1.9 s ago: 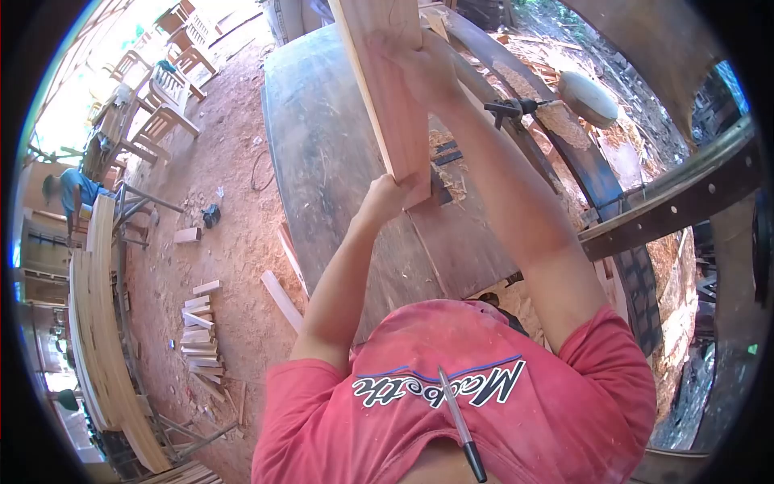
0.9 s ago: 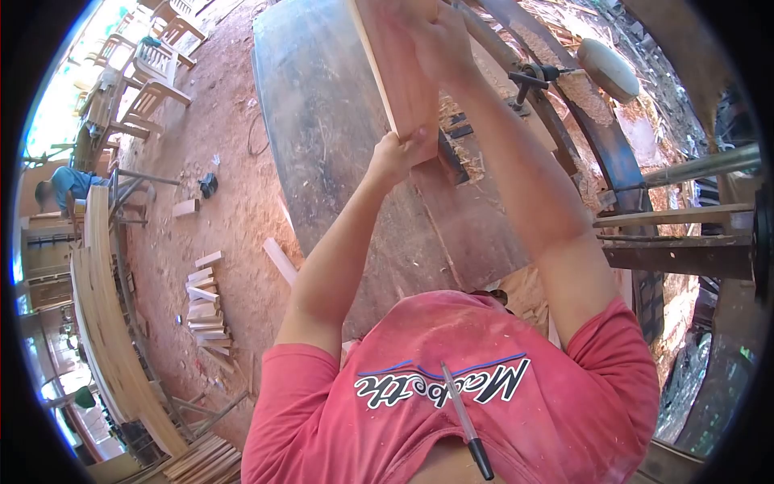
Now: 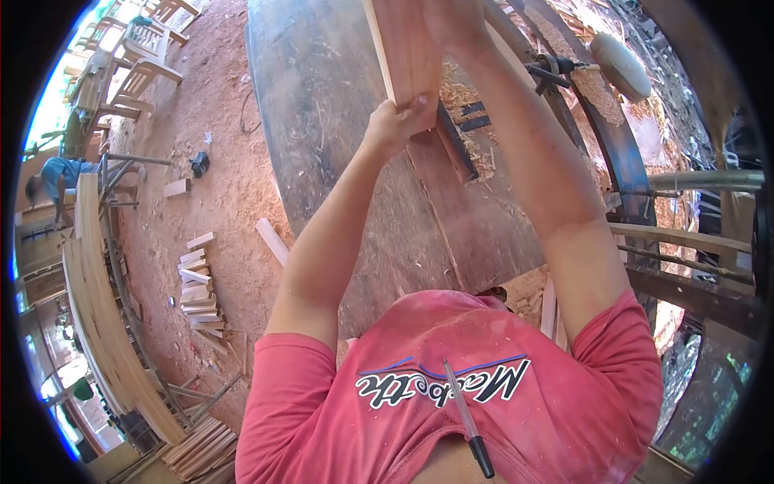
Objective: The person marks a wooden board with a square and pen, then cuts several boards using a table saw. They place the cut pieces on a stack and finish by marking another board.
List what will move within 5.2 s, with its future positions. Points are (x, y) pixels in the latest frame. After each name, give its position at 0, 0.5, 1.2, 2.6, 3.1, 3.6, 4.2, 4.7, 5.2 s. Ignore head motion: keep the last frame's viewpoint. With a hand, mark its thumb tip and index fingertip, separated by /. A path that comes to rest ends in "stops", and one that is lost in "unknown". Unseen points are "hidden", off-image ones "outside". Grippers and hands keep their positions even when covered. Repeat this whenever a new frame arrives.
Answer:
pale wooden board: (408, 40) (407, 44) (407, 45) (404, 12) (403, 9) (399, 6) outside outside (233, 6)
left hand: (426, 98)/(415, 103) (420, 90)/(412, 96) (417, 77)/(403, 87) (403, 56)/(398, 70) (401, 51)/(396, 66) (394, 41)/(391, 57) (372, 12)/(372, 24) (321, 74)/(320, 70) (304, 244)/(312, 246)
right hand: outside outside outside outside outside outside outside outside (162, 175)/(201, 151)

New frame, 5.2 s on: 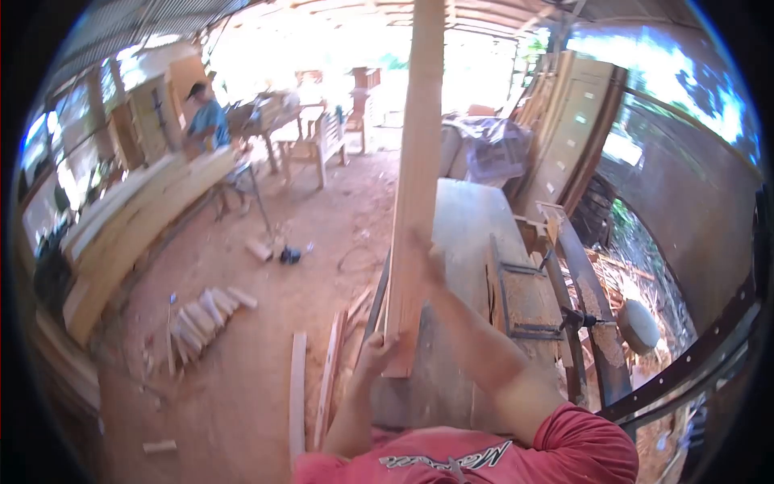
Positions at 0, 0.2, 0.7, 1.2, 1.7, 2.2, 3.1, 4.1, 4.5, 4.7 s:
pale wooden board: (418, 181) (387, 243) (318, 408) (347, 386) (331, 421) stops
left hand: (396, 337)/(396, 344) (349, 393)/(344, 398) outside (304, 454)/(294, 450) outside outside outside outside outside outside
right hand: (409, 230)/(409, 242) (371, 270)/(360, 277) (282, 422)/(276, 427) (313, 421)/(317, 424) outside unknown

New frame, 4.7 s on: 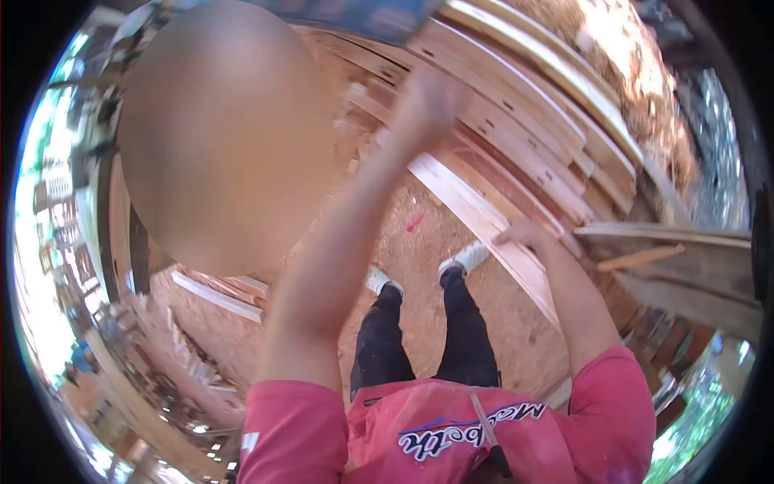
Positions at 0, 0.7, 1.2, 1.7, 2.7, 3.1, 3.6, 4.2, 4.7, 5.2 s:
pinkish wooden board: (474, 214) (210, 365) (145, 260) (110, 240) (129, 244) (112, 250) (100, 265) (52, 327) hidden (44, 183)
left hand: (432, 100)/(429, 90) (200, 353)/(201, 343) (147, 327)/(156, 326) (88, 294)/(99, 290) (93, 288)/(96, 291) (96, 283)/(102, 291) (90, 309)/(88, 291) unknown
right hand: (499, 242)/(502, 232) (295, 430)/(282, 389) (172, 255)/(157, 215) (103, 229)/(98, 208) (97, 270)/(91, 248) (107, 173)/(115, 155) (101, 186)/(113, 172) (78, 199)/(83, 187) unknown

